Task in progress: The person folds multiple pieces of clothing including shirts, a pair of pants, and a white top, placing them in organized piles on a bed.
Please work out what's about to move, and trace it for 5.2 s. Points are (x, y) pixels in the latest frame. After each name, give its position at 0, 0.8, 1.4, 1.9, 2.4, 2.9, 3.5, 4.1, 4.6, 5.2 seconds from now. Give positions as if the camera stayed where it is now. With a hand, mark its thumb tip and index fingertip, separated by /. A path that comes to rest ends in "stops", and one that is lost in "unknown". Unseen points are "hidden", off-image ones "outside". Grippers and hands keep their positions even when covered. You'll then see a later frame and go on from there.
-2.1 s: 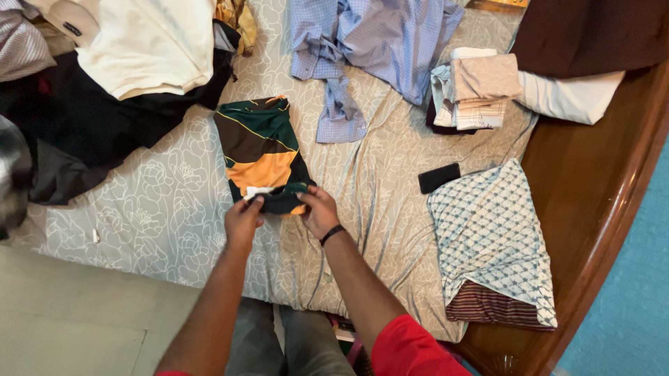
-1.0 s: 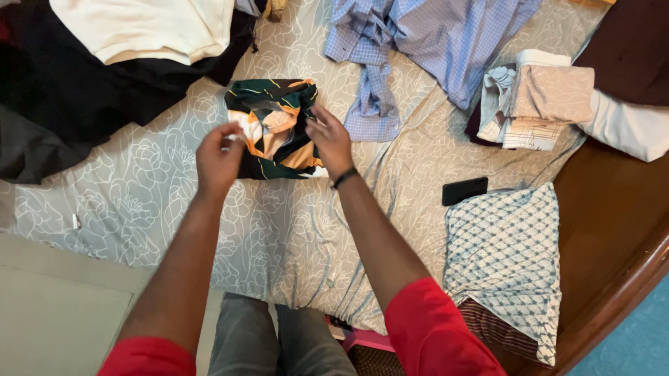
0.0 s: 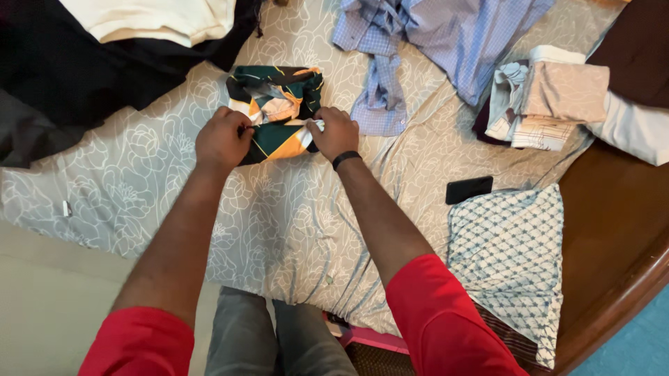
orange, green and brown patterned shirt: (276, 113) (281, 120) (281, 119) (283, 204) (275, 158) (266, 155) (268, 153) (267, 164) (263, 167) (266, 176)
left hand: (251, 131)/(248, 126) (247, 183)/(251, 162) (244, 163)/(254, 152) (254, 222)/(252, 214) (234, 142)/(235, 138) (265, 182)/(258, 156) (270, 185)/(255, 148) (276, 194)/(246, 146) (280, 196)/(251, 152) (283, 199)/(256, 151)
right hand: (310, 124)/(316, 120) (312, 176)/(308, 153) (316, 155)/(308, 144) (322, 218)/(319, 207) (314, 140)/(314, 134) (279, 176)/(276, 150) (284, 163)/(298, 133) (283, 167)/(298, 137) (288, 169)/(301, 139) (292, 171)/(306, 140)

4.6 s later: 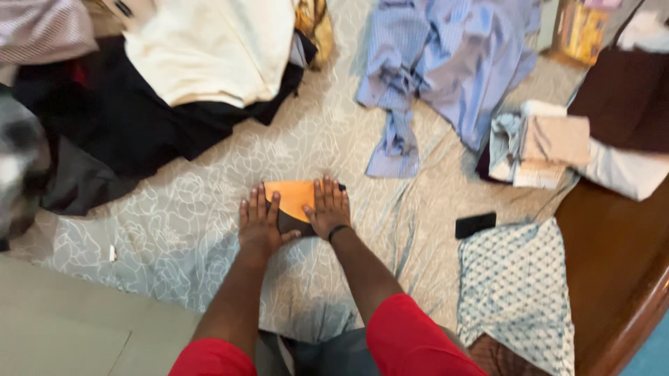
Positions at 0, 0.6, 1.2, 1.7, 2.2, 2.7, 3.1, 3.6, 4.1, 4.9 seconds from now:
orange, green and brown patterned shirt: (294, 205) (296, 213) (313, 255) (338, 278) (338, 278) (338, 278) (338, 278) (338, 278) (338, 278) (295, 230)
left hand: (300, 233)/(275, 190) (303, 236)/(281, 189) (306, 258)/(278, 219) (336, 283)/(313, 271) (362, 301)/(337, 297) (362, 314)/(337, 317) (358, 303)/(335, 304) (358, 300)/(337, 298) (347, 292)/(321, 290) (298, 218)/(281, 230)
right hand: (305, 207)/(319, 180) (308, 209)/(322, 181) (306, 221)/(316, 190) (319, 230)/(321, 196) (345, 262)/(337, 238) (355, 273)/(347, 252) (356, 272)/(348, 251) (361, 281)/(352, 263) (357, 273)/(351, 251) (355, 263)/(349, 236)

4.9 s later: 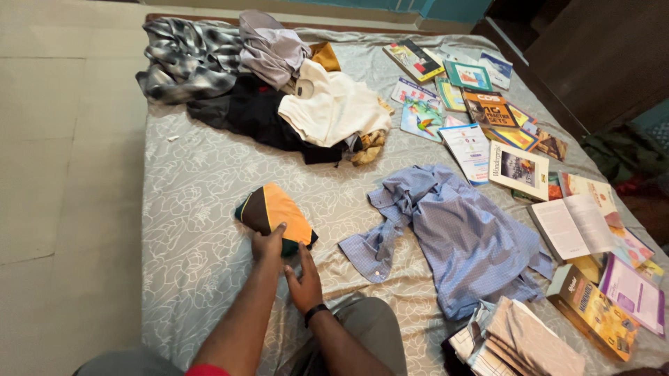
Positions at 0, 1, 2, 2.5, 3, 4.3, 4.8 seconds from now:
orange, green and brown patterned shirt: (275, 215) (289, 258) (424, 266) (507, 307) (564, 335) (527, 332) (527, 332)
left hand: (283, 224)/(266, 230) (271, 268)/(274, 254) (396, 276)/(391, 240) (471, 304)/(468, 269) (478, 318)/(474, 287) (418, 326)/(420, 292) (350, 332)/(354, 292)
right hand: (287, 268)/(301, 243) (304, 260)/(299, 250) (442, 274)/(437, 259) (525, 320)/(521, 305) (560, 341)/(570, 342) outside outside

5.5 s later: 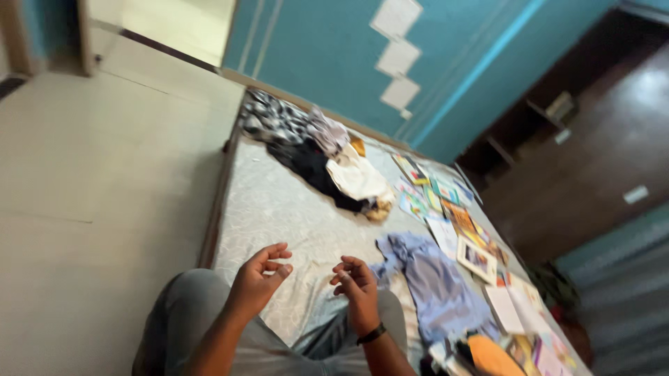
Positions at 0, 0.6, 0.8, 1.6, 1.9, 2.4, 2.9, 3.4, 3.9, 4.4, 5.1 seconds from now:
left hand: (289, 267)/(286, 245) (248, 260)/(244, 240) (263, 249)/(259, 234) (284, 264)/(280, 253) (281, 268)/(276, 257) (280, 272)/(275, 260) (280, 271)/(276, 258) (280, 273)/(277, 261) (307, 269)/(305, 255) (343, 248)/(340, 236) (354, 223)/(356, 211)
right hand: (342, 272)/(342, 258) (285, 250)/(286, 234) (290, 255)/(290, 240) (298, 267)/(300, 254) (295, 270)/(295, 258) (294, 263)/(296, 248) (295, 265)/(295, 252) (325, 259)/(332, 244) (351, 257)/(360, 250) (350, 253)/(361, 246) (343, 250)/(356, 244)

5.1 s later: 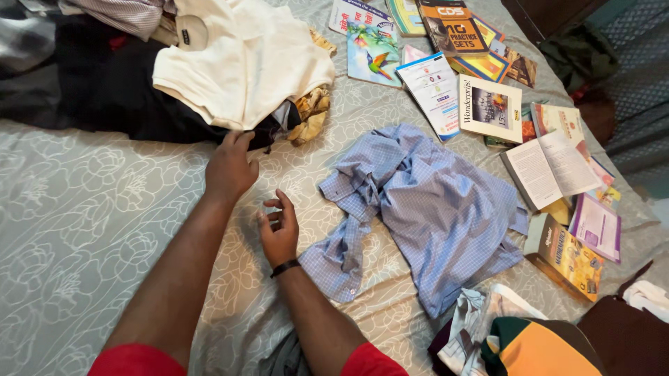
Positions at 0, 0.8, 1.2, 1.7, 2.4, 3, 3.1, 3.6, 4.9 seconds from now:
black drawstring track pants: (131, 96) (128, 94) (141, 95) (161, 116) (176, 167) (181, 196) (180, 201) (180, 202) (71, 310)
left hand: (257, 160)/(251, 133) (244, 161)/(249, 157) (246, 193)/(251, 190) (239, 216)/(245, 211) (203, 298)/(204, 290) (197, 351)/(204, 344) (200, 354)/(205, 350) (205, 350)/(210, 348) outside
right hand: (259, 216)/(277, 191) (260, 206)/(278, 182) (260, 214)/(270, 180) (250, 214)/(250, 205) (210, 296)/(207, 289) (212, 338)/(215, 332) (214, 343)/(215, 336) (211, 348)/(210, 343) outside

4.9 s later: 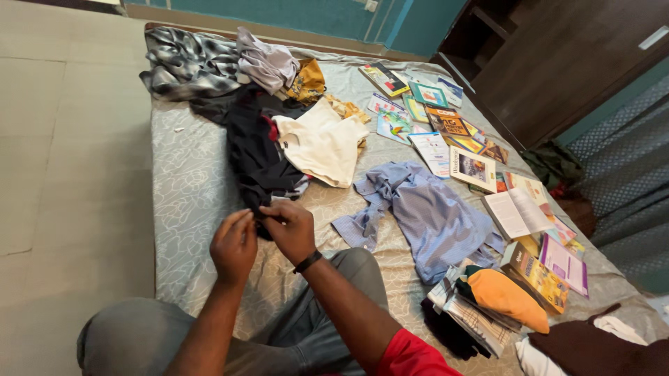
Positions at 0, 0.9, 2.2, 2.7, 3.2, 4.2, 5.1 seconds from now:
black drawstring track pants: (257, 162) (224, 169) (218, 203) (223, 210) (220, 205) (225, 207) (232, 199)
left hand: (252, 219)/(250, 212) (229, 216)/(219, 212) (191, 216)/(184, 209) (217, 238)/(213, 231) (209, 228)/(202, 222) (232, 227)/(220, 229) (276, 251)/(264, 226)
right hand: (265, 215)/(264, 208) (199, 224)/(197, 212) (292, 215)/(297, 206) (284, 254)/(283, 250) (282, 252)/(279, 238) (301, 230)/(306, 229) (284, 250)/(276, 234)

